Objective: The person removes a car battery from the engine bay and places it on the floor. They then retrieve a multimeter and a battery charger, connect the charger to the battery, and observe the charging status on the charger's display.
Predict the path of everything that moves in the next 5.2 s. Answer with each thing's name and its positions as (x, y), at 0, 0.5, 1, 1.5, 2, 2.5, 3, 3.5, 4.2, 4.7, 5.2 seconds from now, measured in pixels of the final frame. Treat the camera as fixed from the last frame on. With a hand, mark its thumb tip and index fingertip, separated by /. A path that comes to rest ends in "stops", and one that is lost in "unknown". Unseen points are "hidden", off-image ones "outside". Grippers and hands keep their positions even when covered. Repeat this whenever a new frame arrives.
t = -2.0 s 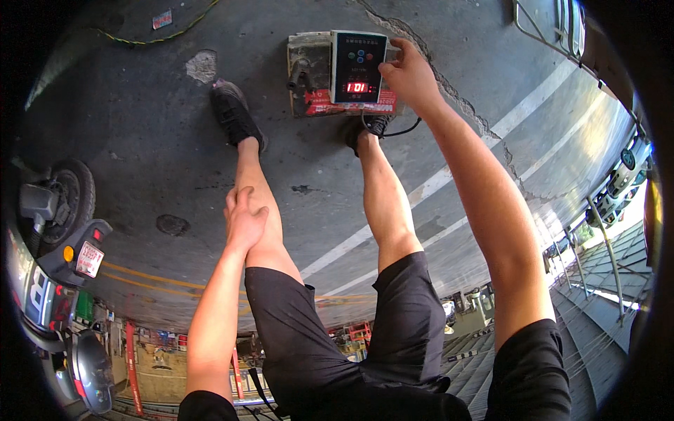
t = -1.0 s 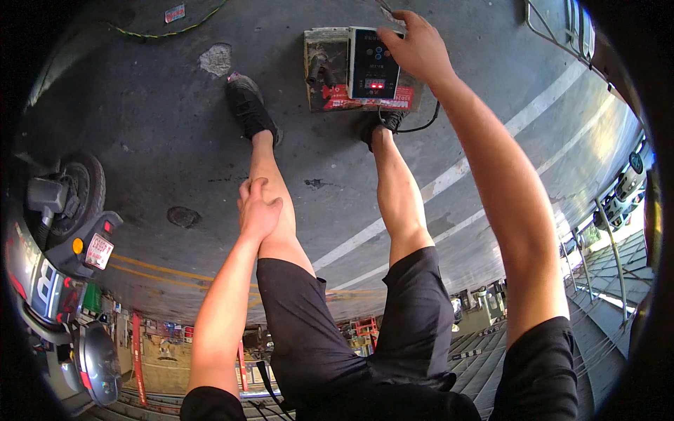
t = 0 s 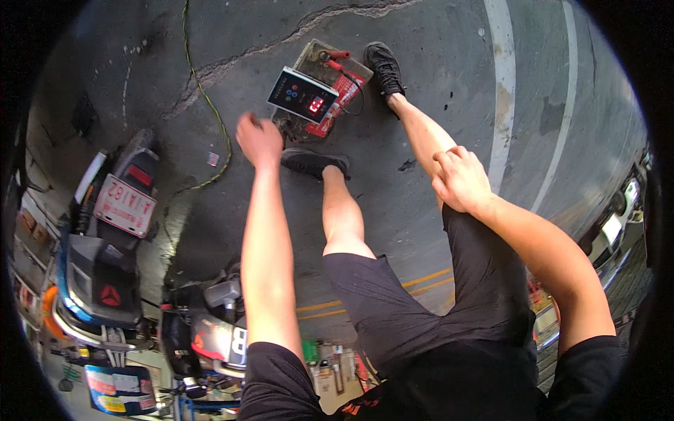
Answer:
left hand: (266, 119)/(257, 114) (330, 208)/(320, 205) (353, 215)/(342, 219) (349, 220)/(337, 223) (330, 231)/(324, 232) (326, 226)/(319, 223) stops
right hand: (437, 176)/(440, 159) (436, 167)/(440, 153) (434, 169)/(438, 153) stops

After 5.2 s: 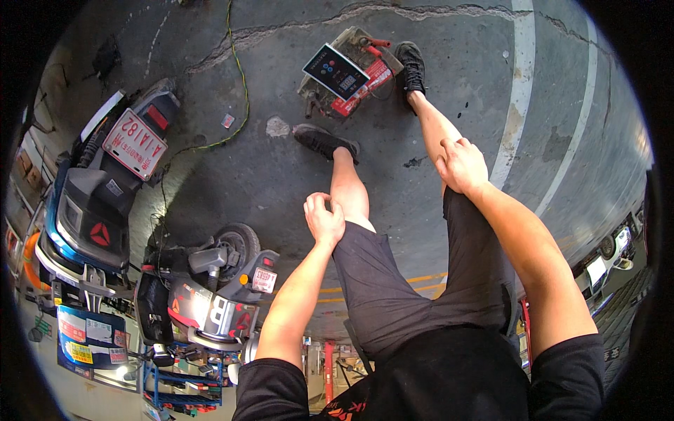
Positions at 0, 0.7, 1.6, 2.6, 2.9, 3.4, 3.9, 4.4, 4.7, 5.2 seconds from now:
right hand: (441, 159)/(447, 148) (442, 159)/(447, 148) (441, 159)/(447, 145) (446, 156)/(449, 141) (446, 155)/(451, 144) (447, 154)/(453, 146) (447, 155)/(451, 143) (439, 153)/(447, 132) (379, 62)/(398, 38) (386, 58)/(403, 54)

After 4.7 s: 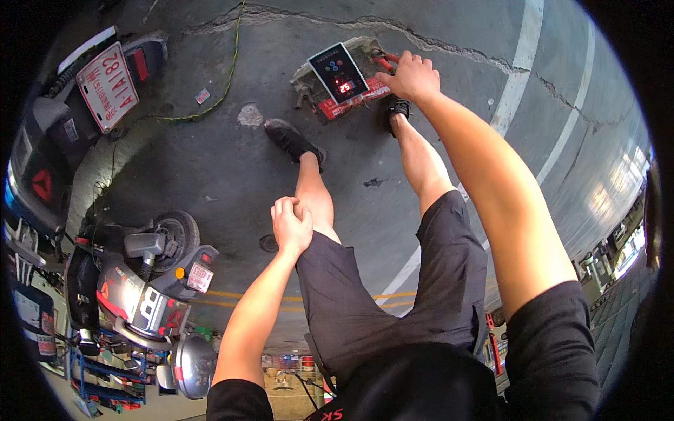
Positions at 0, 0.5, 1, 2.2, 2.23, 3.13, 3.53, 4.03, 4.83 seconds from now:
battery tester with digital display: (338, 74) (338, 74) (338, 74) (332, 189) (328, 204) (287, 409) (288, 413) (263, 407) (230, 405)
red alligator clamp: (386, 60) (389, 64) (387, 71) (340, 167) (333, 180) (273, 406) (277, 411) (253, 405) (220, 402)
black alligator clamp: (303, 96) (303, 96) (306, 104) (220, 273) (218, 299) outside outside outside (228, 417)
left hand: (305, 209)/(296, 203) (308, 204)/(299, 198) (292, 102)/(315, 106) (221, 232)/(244, 222) (215, 256)/(236, 243) outside outside outside (228, 408)/(222, 403)
right hand: (384, 76)/(408, 60) (390, 74)/(406, 76) (375, 91)/(399, 70) (332, 190)/(343, 145) (330, 209)/(338, 163) (291, 409)/(269, 397) (291, 415)/(274, 403) (265, 408)/(254, 399) (229, 406)/(224, 397)

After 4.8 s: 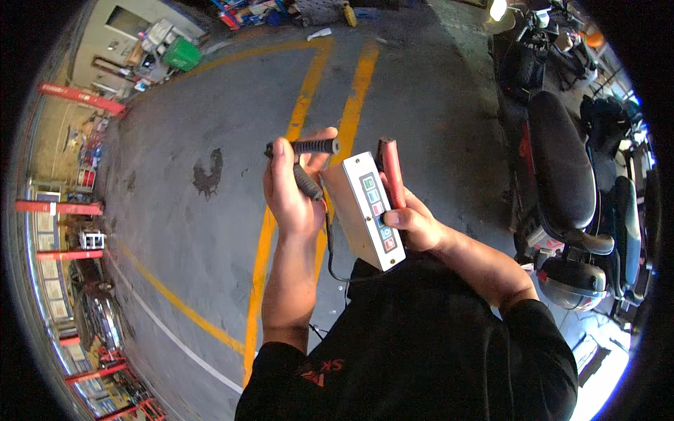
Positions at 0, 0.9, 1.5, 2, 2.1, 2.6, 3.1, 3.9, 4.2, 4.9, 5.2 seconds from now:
battery tester with digital display: (363, 213) (301, 92) (289, 43) (295, 43) (296, 43) (287, 46) (288, 47) (283, 50) (284, 62) (254, 26) (250, 14)
red alligator clamp: (392, 173) (332, 42) (344, 4) (331, 3) (330, 6) (318, 6) (316, 8) (308, 12) (300, 22) (231, 12) (229, 4)
black alligator clamp: (302, 159) (275, 51) (283, 3) (295, 5) (298, 6) (289, 9) (288, 11) (281, 16) (278, 28) (231, 18) (230, 10)
left hand: (266, 144)/(310, 131) (258, 38)/(286, 46) outside/(288, 5) outside (293, 0)/(321, 2) (283, 3)/(314, 3) (278, 4)/(311, 4) (272, 12)/(303, 9) (268, 20)/(295, 20) (221, 13)/(235, 13) (223, 4)/(232, 7)
right hand: (387, 222)/(356, 177) (345, 39)/(315, 57) (359, 2)/(318, 14) outside/(334, 22) outside/(335, 22) (340, 10)/(336, 19) (342, 13)/(332, 20) (329, 15)/(322, 22) (320, 23)/(315, 31) (251, 35)/(252, 22) (244, 19)/(245, 19)

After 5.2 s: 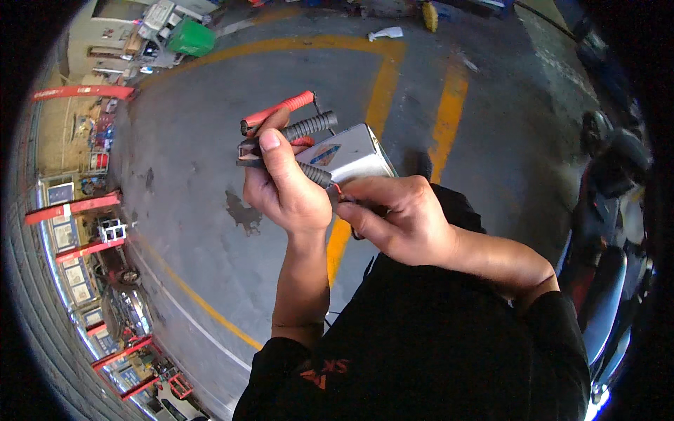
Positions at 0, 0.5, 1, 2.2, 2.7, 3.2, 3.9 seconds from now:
battery tester with digital display: (350, 158) (317, 26) outside (333, 4) (348, 13) (363, 39) (388, 55)
red alligator clamp: (279, 115) (264, 1) outside outside outside outside outside
black alligator clamp: (292, 147) (275, 23) outside (316, 9) (329, 16) (345, 15) (370, 7)
left hand: (263, 133)/(288, 115) (253, 6)/(269, 9) outside outside/(303, 5) outside/(311, 8) outside/(338, 8) outside/(379, 4)
right hand: (347, 213)/(344, 198) (333, 59)/(324, 68) (320, 22)/(326, 19) (325, 27)/(331, 47) (335, 38)/(338, 43) (358, 17)/(364, 17) (384, 16)/(391, 23)

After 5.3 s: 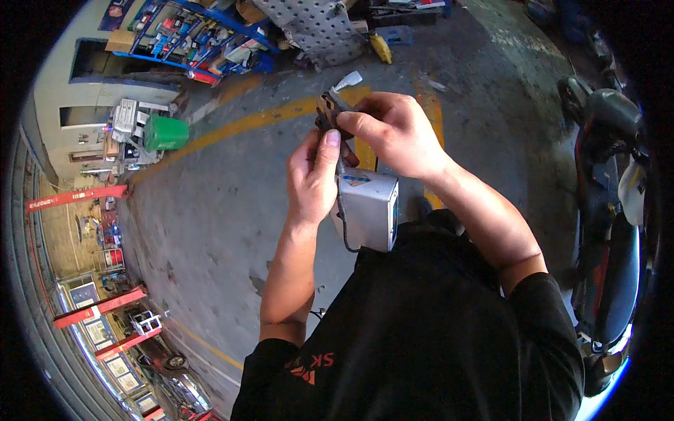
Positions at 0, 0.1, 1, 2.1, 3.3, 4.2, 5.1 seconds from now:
battery tester with digital display: (366, 208) (367, 207) (351, 211) (415, 219) (528, 321) (560, 378) (577, 388)
red alligator clamp: (349, 157) (348, 154) (311, 141) hidden hidden hidden hidden
black alligator clamp: (333, 118) (333, 116) (326, 119) (445, 165) (549, 317) (570, 376) (577, 394)
left hand: (332, 135)/(345, 139) (330, 132)/(344, 138) (295, 137)/(314, 148) (381, 162)/(372, 148) (545, 315)/(543, 315) (569, 374)/(570, 372) (595, 377)/(592, 380)
right hand: (346, 115)/(355, 128) (345, 116)/(352, 129) (342, 114)/(340, 125) (424, 185)/(424, 174) (537, 324)/(549, 316) (570, 382)/(570, 372) (577, 397)/(575, 393)

